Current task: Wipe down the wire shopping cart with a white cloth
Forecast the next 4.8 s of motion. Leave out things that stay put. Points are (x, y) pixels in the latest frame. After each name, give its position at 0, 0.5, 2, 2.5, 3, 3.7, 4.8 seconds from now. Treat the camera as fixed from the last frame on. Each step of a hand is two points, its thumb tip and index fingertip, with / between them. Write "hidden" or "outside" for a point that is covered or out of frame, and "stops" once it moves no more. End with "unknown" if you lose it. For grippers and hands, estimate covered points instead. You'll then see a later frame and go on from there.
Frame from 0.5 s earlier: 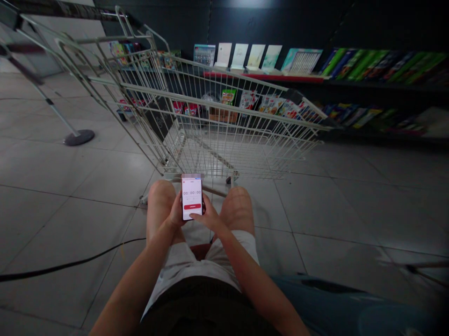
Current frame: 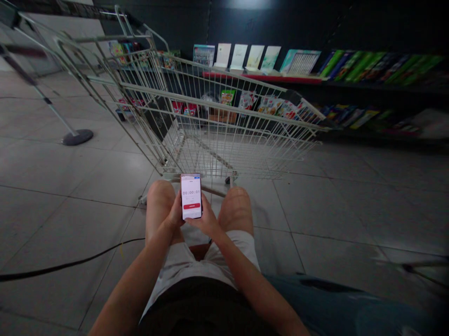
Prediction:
smartphone: (191, 196) (197, 198) outside outside outside outside hidden
white cloth: hidden outside outside outside outside (257, 192) (209, 168)
left hand: (186, 189)/(196, 190) (189, 194)/(201, 198) (202, 215)/(195, 216) (203, 215)/(195, 216) (204, 214)/(197, 216) (245, 183)/(244, 184) (211, 171)/(209, 166)
right hand: (187, 219)/(197, 192) (187, 220)/(206, 193) outside outside outside (269, 207)/(271, 195) (213, 191)/(202, 180)

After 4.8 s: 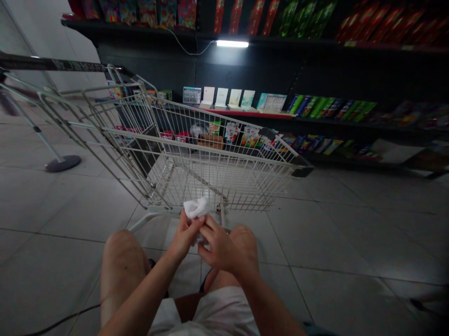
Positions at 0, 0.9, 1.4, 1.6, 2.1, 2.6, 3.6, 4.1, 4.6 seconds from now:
white cloth: (197, 211) (208, 91) (154, 148) (158, 147) (179, 150) (201, 150) (232, 160) (176, 144) (177, 185)
left hand: (199, 216)/(197, 208) (140, 146)/(135, 142) (139, 103)/(140, 104) (145, 115)/(147, 121) (151, 128)/(144, 140) (155, 133)/(148, 143) (158, 132)/(148, 141) (167, 133)/(160, 143) (171, 148)/(155, 154)
right hand: (201, 240)/(189, 227) (208, 103)/(203, 81) (149, 140)/(154, 142) (153, 146)/(155, 133) (171, 153)/(182, 144) (159, 151)/(169, 144) (232, 162)/(229, 149) (185, 151)/(177, 138) (175, 193)/(170, 194)

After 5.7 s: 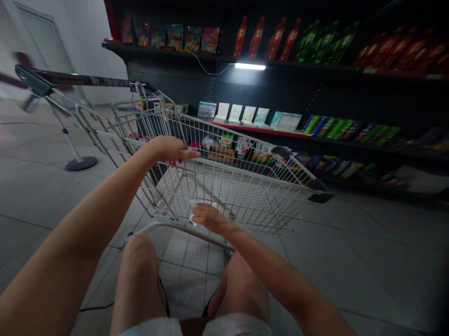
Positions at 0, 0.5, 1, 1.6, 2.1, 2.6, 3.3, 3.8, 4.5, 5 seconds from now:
white cloth: (195, 213) (204, 205) (206, 205) (253, 174) (222, 171) (229, 171) (240, 172) (232, 170) (244, 205) (218, 219)
wire shopping cart: (203, 173) (203, 172) (203, 172) (204, 171) (200, 170) (200, 170) (197, 169) (195, 169) (192, 169) (187, 170)
left hand: (199, 156)/(178, 164) (200, 155)/(179, 165) (199, 152)/(178, 164) (193, 150)/(176, 163) (194, 150)/(176, 162) (194, 150)/(175, 162) (182, 148)/(168, 158) (253, 137)/(252, 145) (243, 175)/(225, 179) (229, 174)/(211, 178)
right hand: (194, 213)/(192, 216) (202, 206)/(199, 207) (205, 207)/(201, 208) (241, 169)/(236, 171) (211, 170)/(209, 170) unknown

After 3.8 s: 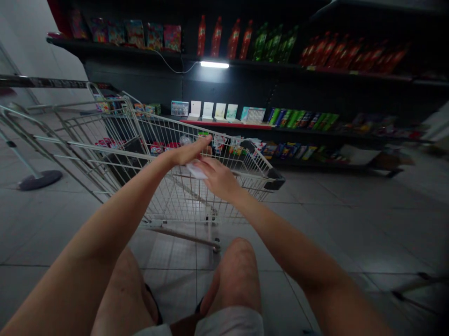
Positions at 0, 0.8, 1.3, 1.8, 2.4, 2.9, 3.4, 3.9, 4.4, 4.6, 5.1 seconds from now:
white cloth: (197, 169) (216, 200) (195, 218) (185, 225) (190, 185) (215, 191) (231, 197) (234, 213) (226, 224) (222, 220) (207, 181)
wire shopping cart: (161, 173) (158, 173) (153, 175) (145, 179) (140, 176) (136, 176) (138, 173) (144, 171) (144, 172) (144, 171) (133, 169)
left hand: (210, 135)/(214, 143) (207, 172)/(194, 178) (194, 173)/(180, 179) (186, 169)/(171, 182) (183, 167)/(168, 181) (180, 166)/(167, 179) (241, 173)/(228, 175) (237, 173)/(223, 175) (228, 178)/(211, 179) (220, 178)/(204, 180) (197, 181)/(182, 181)
right hand: (205, 175)/(195, 165) (215, 209)/(206, 207) (194, 219)/(190, 219) (180, 227)/(177, 229) (184, 199)/(174, 197) (210, 200)/(201, 198) (231, 204)/(220, 198) (240, 213)/(232, 210) (230, 227)/(225, 221) (225, 228)/(218, 221) (221, 185)/(209, 183)

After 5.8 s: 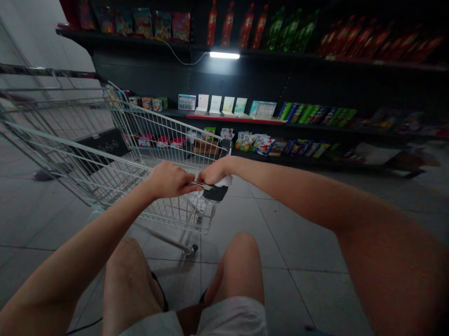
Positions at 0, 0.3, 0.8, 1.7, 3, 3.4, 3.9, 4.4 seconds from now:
white cloth: (222, 182) (216, 184) (214, 202) (208, 171) (195, 206) (186, 197) (183, 189) (207, 168)
wire shopping cart: (138, 164) (137, 167) (140, 170) (155, 161) (177, 159) stops
left hand: (201, 190)/(183, 185) (193, 198)/(176, 191) (184, 214)/(165, 207) (188, 183)/(177, 191) (179, 177)/(163, 184) (181, 178)/(164, 184) (179, 173)/(166, 183) (175, 179)/(163, 187)
right hand: (207, 189)/(201, 189) (212, 186)/(207, 189) (216, 193)/(209, 199) (210, 180)/(204, 169) (196, 211)/(190, 211) (190, 197)/(185, 190) (190, 193)/(182, 185) (209, 174)/(199, 166)

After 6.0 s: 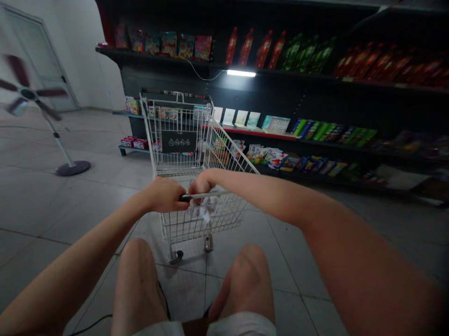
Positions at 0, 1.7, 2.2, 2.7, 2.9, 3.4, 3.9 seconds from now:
white cloth: hidden hidden (234, 183) (246, 171) (243, 186) (257, 181) (246, 203)
left hand: (187, 202)/(177, 202) (187, 204)/(171, 206) (180, 202)/(168, 203) (190, 200)/(188, 187) (237, 203)/(225, 190) (250, 184)/(236, 189) (255, 188)/(236, 188)

